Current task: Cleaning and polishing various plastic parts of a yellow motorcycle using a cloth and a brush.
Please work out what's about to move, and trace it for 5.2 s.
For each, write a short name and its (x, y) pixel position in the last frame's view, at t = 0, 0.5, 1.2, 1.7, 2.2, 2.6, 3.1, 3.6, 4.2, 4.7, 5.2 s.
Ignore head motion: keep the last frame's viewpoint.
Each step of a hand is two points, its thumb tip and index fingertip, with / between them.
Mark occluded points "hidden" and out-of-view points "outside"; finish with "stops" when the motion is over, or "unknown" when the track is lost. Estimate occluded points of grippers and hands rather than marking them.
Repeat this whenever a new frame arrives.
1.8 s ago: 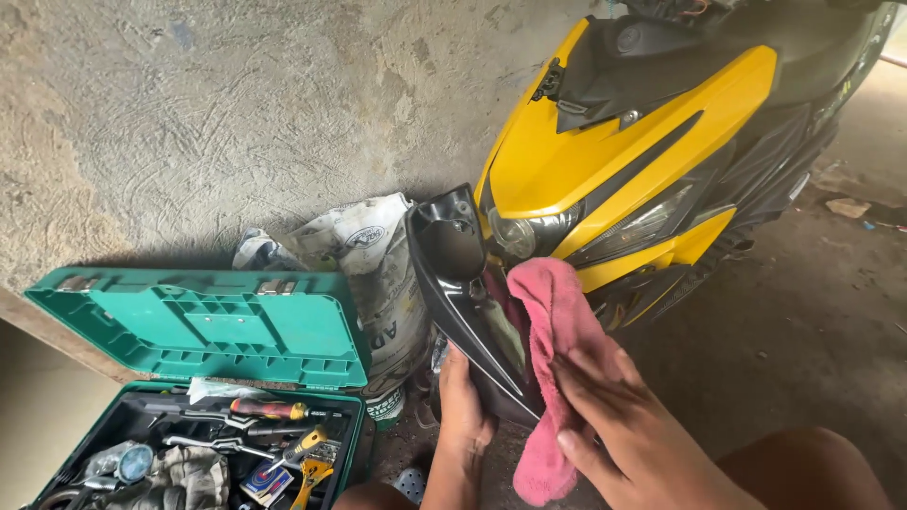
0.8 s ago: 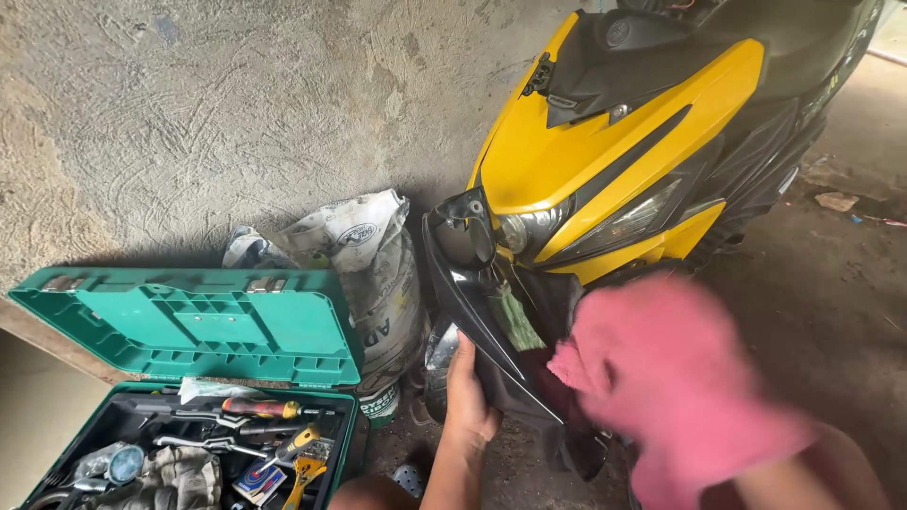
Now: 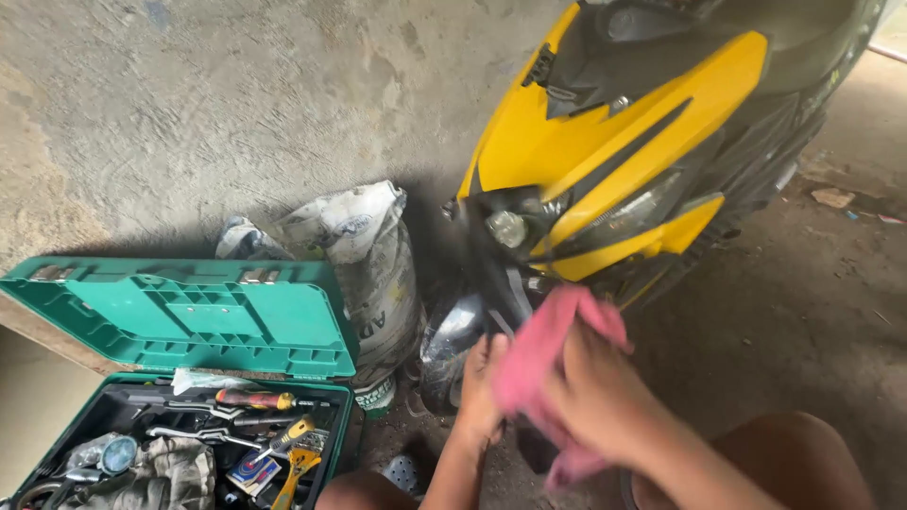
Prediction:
glossy black plastic fairing panel: (503, 290) (527, 334) (524, 301) (537, 322) (568, 377) (507, 292) (535, 372) (540, 362) (519, 323) (490, 329) (506, 338)
pink cloth: (546, 361) (574, 405) (580, 391) (577, 382) (543, 292) (537, 339) (527, 274) (551, 326) (578, 402) (560, 393) (564, 353)
left hand: (499, 342)/(520, 333) (502, 344)/(514, 331) (534, 361)/(534, 348) (524, 349)/(526, 340) (572, 379)/(559, 363) (545, 360)/(524, 337) (565, 373)/(539, 353) (570, 382)/(550, 359) (518, 349)/(507, 331) (482, 350)/(478, 332) (460, 336)/(508, 326)
right hand: (536, 363)/(548, 308) (578, 389)/(572, 344) (569, 320)/(576, 286) (584, 400)/(590, 323) (526, 261)/(533, 210) (543, 372)/(550, 315) (527, 330)/(513, 276) (507, 258)/(499, 213) (591, 391)/(587, 335) (570, 381)/(554, 337) (580, 389)/(560, 341)

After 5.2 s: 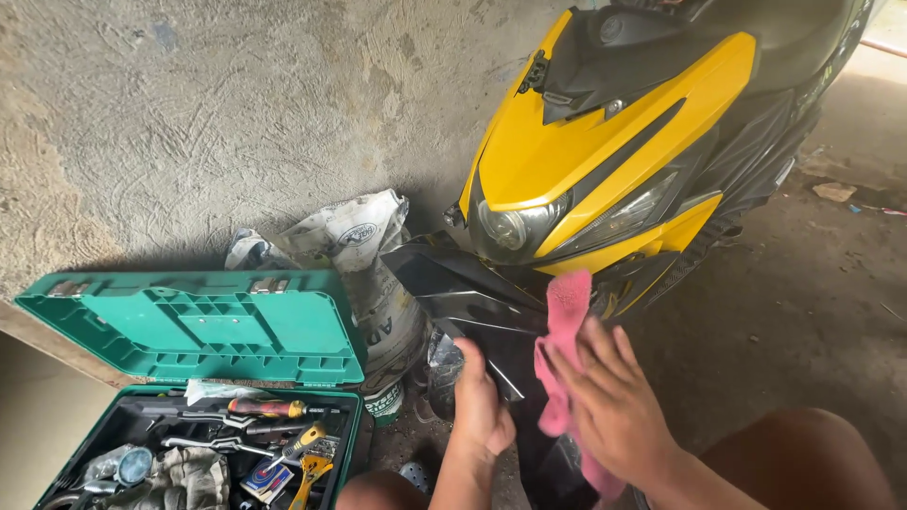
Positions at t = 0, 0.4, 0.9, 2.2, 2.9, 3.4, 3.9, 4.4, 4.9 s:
glossy black plastic fairing panel: (507, 340) (466, 303) (552, 461) (517, 339) (532, 336) (498, 316) (506, 310) (493, 312) (489, 301)
pink cloth: (564, 354) (528, 317) (501, 294) (574, 385) (597, 374) (584, 347) (602, 342) (586, 339) (555, 272)
left hand: (461, 339)/(510, 328) (478, 343)/(526, 328) (507, 346)/(539, 336) (446, 334)/(493, 317) (481, 331)/(507, 316) (515, 330)/(528, 322) (522, 326)/(538, 326) (513, 322)/(522, 316) (514, 322)/(522, 307)
right hand: (581, 391)/(560, 343) (516, 378)/(489, 333) (496, 367)/(484, 319) (572, 403)/(579, 345) (589, 344)/(582, 288) (550, 423)/(565, 359) (537, 428)/(563, 351) (530, 416)/(558, 339) (528, 327)/(553, 253)

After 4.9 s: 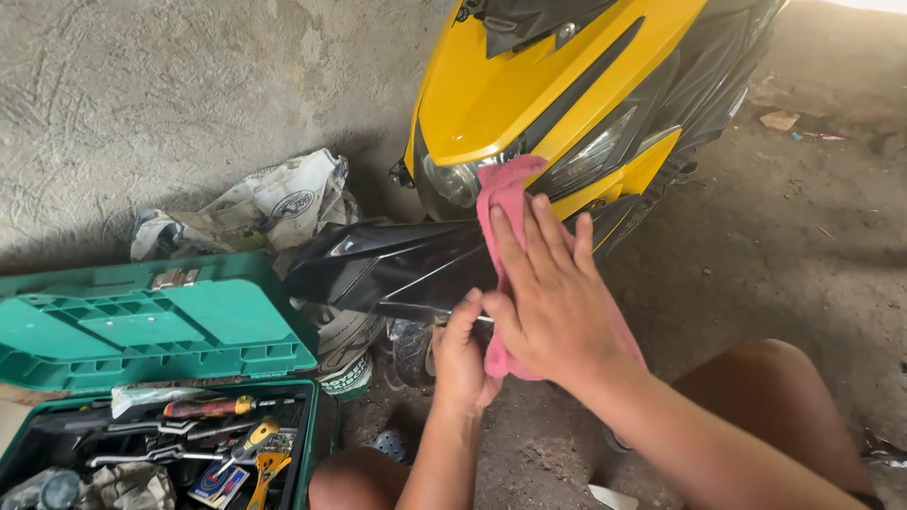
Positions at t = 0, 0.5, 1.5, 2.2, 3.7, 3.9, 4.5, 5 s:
glossy black plastic fairing panel: (442, 272) (454, 277) (482, 281) (351, 184) (401, 208) (422, 209) (415, 212) (390, 202)
pink cloth: (510, 234) (550, 254) (592, 324) (436, 215) (493, 249) (512, 328) (516, 347) (475, 236)
left hand: (470, 293)/(480, 274) (484, 299)/(488, 277) (512, 321)/(497, 278) (384, 233)/(407, 216) (431, 242)/(456, 232) (428, 239)/(450, 236) (414, 242)/(434, 234) (399, 247)/(419, 225)
right hand: (485, 299)/(506, 212) (512, 350)/(538, 268) (584, 301)/(590, 223) (433, 270)/(431, 208) (486, 281)/(494, 275) (503, 378)/(503, 367) (523, 395)/(515, 373) (487, 263)/(488, 235)

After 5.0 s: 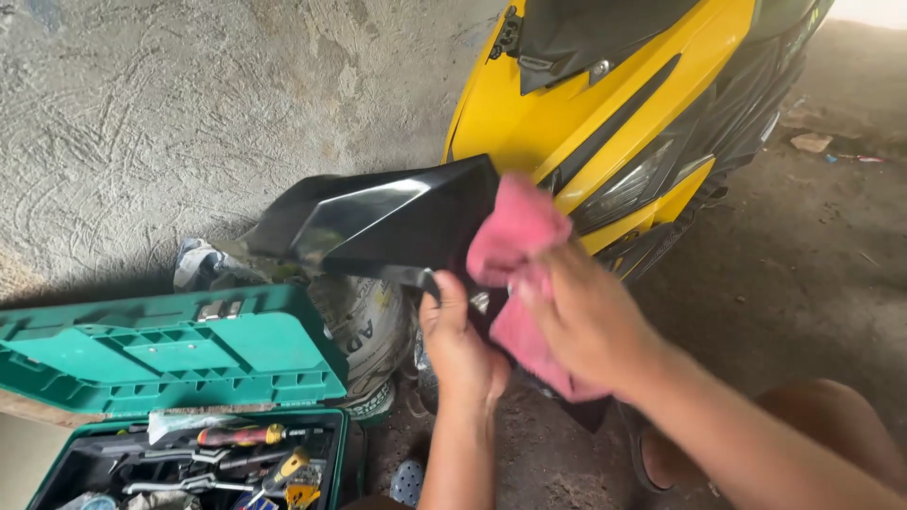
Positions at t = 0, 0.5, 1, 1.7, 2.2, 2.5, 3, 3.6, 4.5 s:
glossy black plastic fairing panel: (432, 227) (440, 236) (440, 278) (453, 283) (466, 287) (446, 288) (461, 290) (436, 292) (453, 293)
pink cloth: (517, 262) (546, 299) (565, 361) (553, 371) (620, 338) (521, 306) (549, 350) (510, 352) (587, 339)
left hand: (441, 272)/(459, 250) (413, 271)/(441, 237) (372, 285)/(412, 247) (375, 321)/(394, 307) (372, 287)/(412, 257) (395, 282)/(440, 263) (386, 288)/(421, 262) (363, 301)/(408, 268) (369, 295)/(417, 266)
right hand: (530, 290)/(530, 261) (555, 340)/(561, 324) (565, 406)/(571, 354) (581, 414)/(557, 371) (638, 374)/(616, 373) (529, 347)/(524, 344) (561, 393)/(542, 334) (514, 387)/(507, 349) (608, 336)/(597, 309)

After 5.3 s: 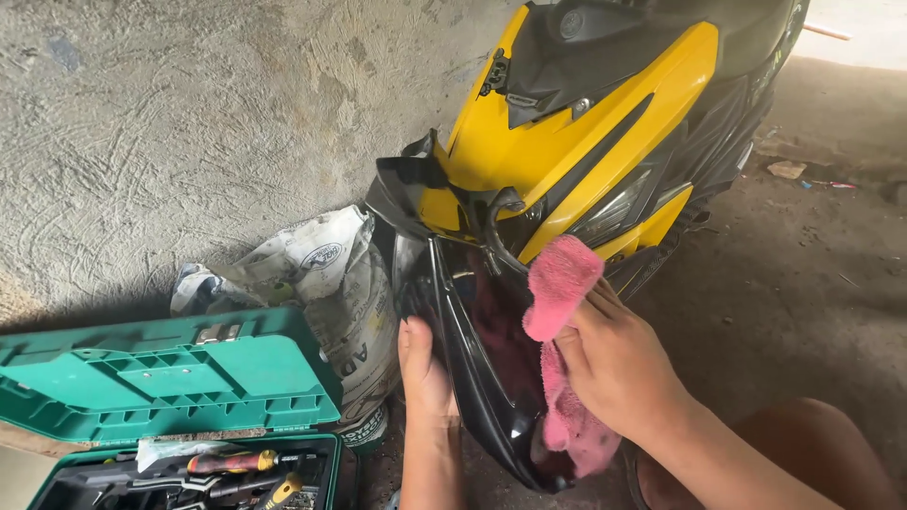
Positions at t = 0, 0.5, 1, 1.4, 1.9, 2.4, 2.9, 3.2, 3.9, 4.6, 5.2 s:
glossy black plastic fairing panel: (475, 312) (480, 299) (492, 305) (494, 298) (498, 301) (512, 306) (497, 309) (501, 308) (466, 311) (459, 314) (469, 323)
pink cloth: (561, 326) (557, 321) (570, 321) (567, 310) (568, 304) (594, 335) (558, 245) (542, 253) (521, 285) (532, 339) (582, 328)
left hand: (409, 321)/(432, 294) (446, 332)/(451, 303) (471, 336)/(468, 297) (468, 331)/(466, 296) (470, 335)/(467, 302) (482, 340)/(481, 300) (461, 329)/(461, 303) (466, 333)/(466, 302) (428, 329)/(442, 303) (409, 325)/(448, 296) (427, 318)/(454, 290)
right hand: (560, 321)/(553, 300) (553, 328)/(549, 311) (563, 271)/(544, 238) (559, 255)/(565, 262) (554, 271)/(568, 278) (554, 254)/(555, 254) (551, 262)/(543, 229) (552, 256)/(548, 258) (532, 339)/(531, 323) (548, 385)/(537, 353) (602, 358)/(614, 367)

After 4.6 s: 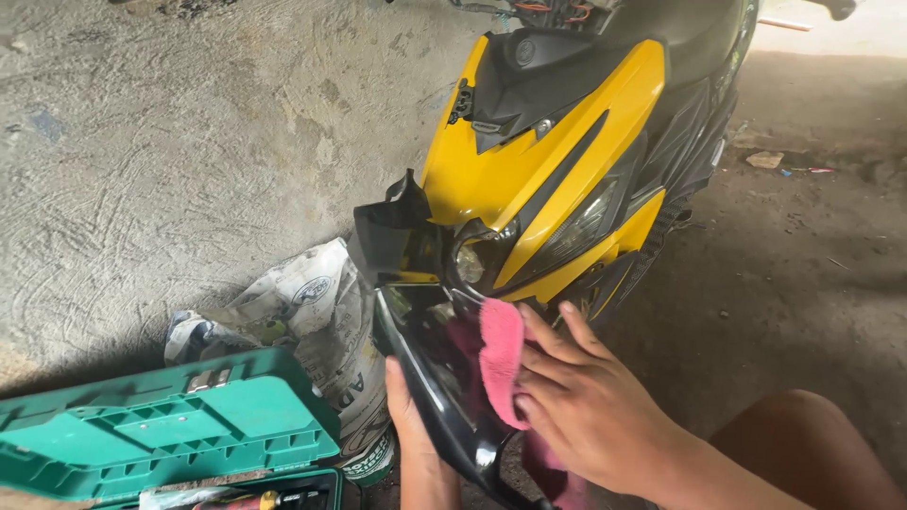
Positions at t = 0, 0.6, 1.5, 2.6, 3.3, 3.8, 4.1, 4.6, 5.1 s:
glossy black plastic fairing panel: (437, 340) (446, 348) (478, 340) (505, 342) (508, 333) (511, 331) (512, 333) (505, 345) (500, 339)
pink cloth: (502, 361) (547, 346) (540, 340) (569, 264) (562, 276) (565, 261) (561, 272) stops
left hand: (387, 358)/(425, 323) (402, 349)/(429, 317) (413, 353)/(450, 329) (436, 385)/(449, 336) (452, 375)/(460, 332) (453, 375)/(462, 336) (457, 375)/(466, 332) (448, 382)/(454, 338) (447, 380)/(450, 335)
right hand: (520, 406)/(508, 375) (568, 374)/(583, 381) (553, 374)/(548, 354) (576, 265)/(582, 248) (579, 273)/(585, 272) (579, 274)/(581, 273) (578, 283)/(579, 288) (579, 274)/(579, 274) (575, 265)/(580, 267)

